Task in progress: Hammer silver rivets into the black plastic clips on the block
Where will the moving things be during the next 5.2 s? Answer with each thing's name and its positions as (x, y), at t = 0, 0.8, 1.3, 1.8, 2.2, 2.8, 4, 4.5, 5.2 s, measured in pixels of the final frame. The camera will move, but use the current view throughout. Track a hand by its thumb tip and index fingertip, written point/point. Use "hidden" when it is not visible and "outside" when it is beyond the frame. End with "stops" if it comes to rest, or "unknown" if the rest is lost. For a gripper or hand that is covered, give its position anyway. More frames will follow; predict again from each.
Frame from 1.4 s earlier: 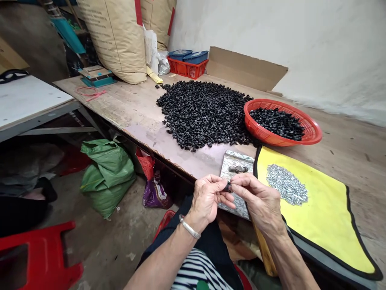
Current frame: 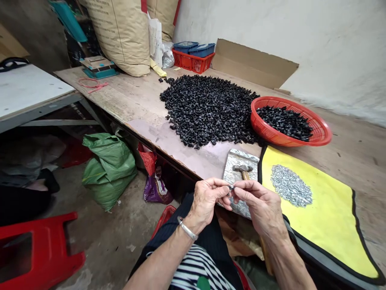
black plastic clip: (231, 188) (228, 190) (227, 191) (231, 193) (230, 193) (229, 189) (218, 169) (211, 178) (219, 184)
left hand: (232, 186)/(230, 187) (230, 187)/(226, 189) (229, 186)/(225, 189) (232, 189)/(228, 192) (233, 190)/(228, 194) (231, 186)/(226, 189) (219, 167)/(213, 169) (212, 176)/(207, 178) (219, 182)/(215, 180)
right hand: (235, 187)/(236, 187) (232, 190)/(232, 188) (230, 188)/(230, 188) (233, 189)/(235, 191) (233, 191)/(233, 191) (235, 188)/(234, 188) (232, 196)/(228, 195) (227, 191)/(225, 195) (231, 186)/(231, 192)

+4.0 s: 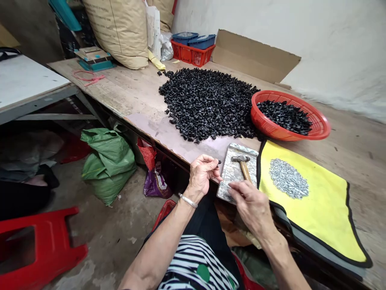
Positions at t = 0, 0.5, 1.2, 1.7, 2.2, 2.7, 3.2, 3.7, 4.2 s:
wooden-handled hammer: (246, 173) (246, 173) (246, 173) (246, 173) (246, 173) (246, 173) (246, 173) (257, 190) (257, 184)
black plastic clip: (219, 162) (212, 171) (220, 176) (225, 180) (228, 187) (232, 183) (231, 177) (225, 170) (226, 167)
left hand: (220, 160)/(214, 162) (213, 169)/(208, 171) (220, 175)/(216, 173) (227, 180)/(223, 178) (229, 185)/(227, 184) (235, 181)/(232, 181) (233, 177)/(228, 177) (226, 170)/(225, 170) (223, 169)/(224, 167)
right hand: (233, 188)/(229, 187) (228, 184)/(225, 188) (232, 178)/(231, 185) (231, 180)/(231, 186) (229, 185)/(231, 184) (234, 180)/(237, 181) (249, 177)/(249, 175) (251, 187)/(256, 192) (253, 191)/(251, 190)

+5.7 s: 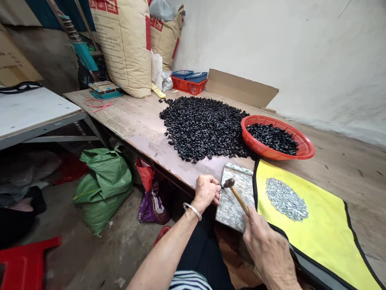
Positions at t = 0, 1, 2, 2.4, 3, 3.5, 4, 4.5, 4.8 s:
wooden-handled hammer: (242, 204) (260, 202) (244, 203) (244, 202) (243, 201) (248, 218) stops
black plastic clip: (221, 186) (223, 186) (222, 186) (221, 186) (218, 195) (229, 198) (229, 195) hidden hidden
left hand: (220, 187)/(220, 186) (221, 187)/(221, 186) (221, 187)/(221, 186) (221, 186)/(219, 186) (216, 195)/(212, 194) (222, 201)/(231, 206) (230, 197)/(226, 195) (207, 166)/(210, 167) (213, 159)/(216, 155)
right hand: (251, 215)/(251, 202) (257, 218)/(262, 200) (250, 221)/(252, 204) unknown

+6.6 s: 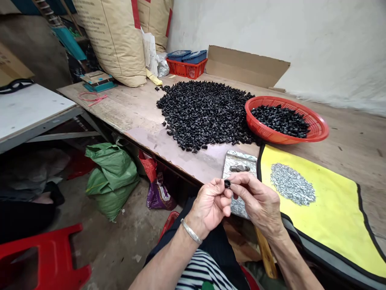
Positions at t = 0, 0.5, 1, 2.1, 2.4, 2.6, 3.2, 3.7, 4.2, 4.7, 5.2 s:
wooden-handled hammer: (242, 170) (242, 170) (242, 170) (242, 170) (242, 170) (242, 170) (267, 217) (252, 193) (249, 194) (261, 196) (243, 199)
left hand: (225, 179)/(225, 185) (228, 184)/(225, 187) (228, 184)/(226, 189) (234, 191)/(228, 187) (233, 191)/(226, 188) (230, 189)/(223, 186) (222, 183)/(222, 179) stops
right hand: (234, 185)/(232, 187) (234, 187)/(232, 189) (231, 187)/(233, 187) (234, 190)/(238, 189) (234, 188)/(236, 185) (245, 193)/(248, 191) (254, 207)/(257, 212) (256, 205)/(255, 198) (255, 207)/(255, 196) (261, 208)/(263, 193) (256, 211)/(255, 196)

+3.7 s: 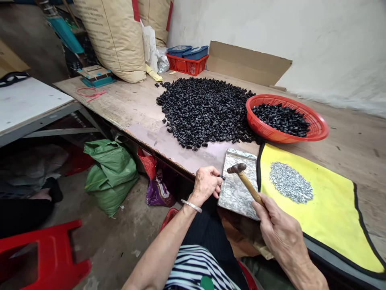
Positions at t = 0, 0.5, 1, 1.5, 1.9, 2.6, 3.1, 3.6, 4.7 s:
wooden-handled hammer: (252, 191) (249, 192) (261, 193) (242, 196) (247, 194) (251, 192) (244, 176) stops
black plastic clip: (223, 178) (222, 178) (221, 177) (220, 179) (222, 177) (224, 180) (229, 188) hidden hidden
left hand: (220, 181)/(220, 178) (220, 182)/(220, 178) (220, 182)/(221, 178) (220, 182)/(221, 178) (220, 182)/(221, 179) (221, 185)/(222, 180) (229, 192)/(228, 189) (214, 171)/(214, 169) (210, 161)/(210, 161)
right hand: (255, 202)/(254, 195) (254, 204)/(254, 194) (260, 205)/(262, 191) (255, 209)/(254, 194) (252, 210)/(252, 194) (250, 194)/(247, 193) (233, 188)/(231, 195) (309, 126)/(290, 138) (297, 189)/(293, 188)

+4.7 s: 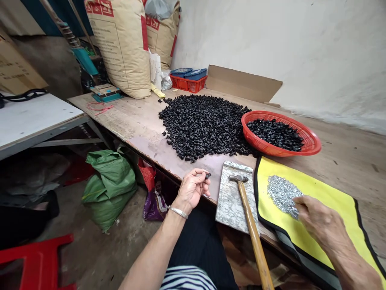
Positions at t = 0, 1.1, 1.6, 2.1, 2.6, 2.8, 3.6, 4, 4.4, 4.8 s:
wooden-handled hammer: (250, 221) (250, 221) (250, 221) (250, 221) (250, 221) (250, 221) (257, 214) (257, 207) (243, 211) (247, 208)
black plastic clip: (207, 176) (224, 203) (226, 207) (226, 205) (228, 199) (222, 191) stops
left hand: (208, 173)/(207, 173) (229, 211)/(224, 202) (233, 213)/(228, 205) (231, 209)/(226, 204) (230, 199)/(224, 197) (225, 193)/(219, 189) (218, 191)/(218, 189) stops
right hand: (297, 205)/(293, 203) (229, 203)/(230, 201) (230, 206)/(232, 204) (232, 206)/(235, 204) (236, 201)/(238, 198) (243, 206)/(247, 203) (251, 221)/(253, 223) (254, 226)/(257, 212) (251, 228)/(252, 213) (253, 229)/(256, 210)

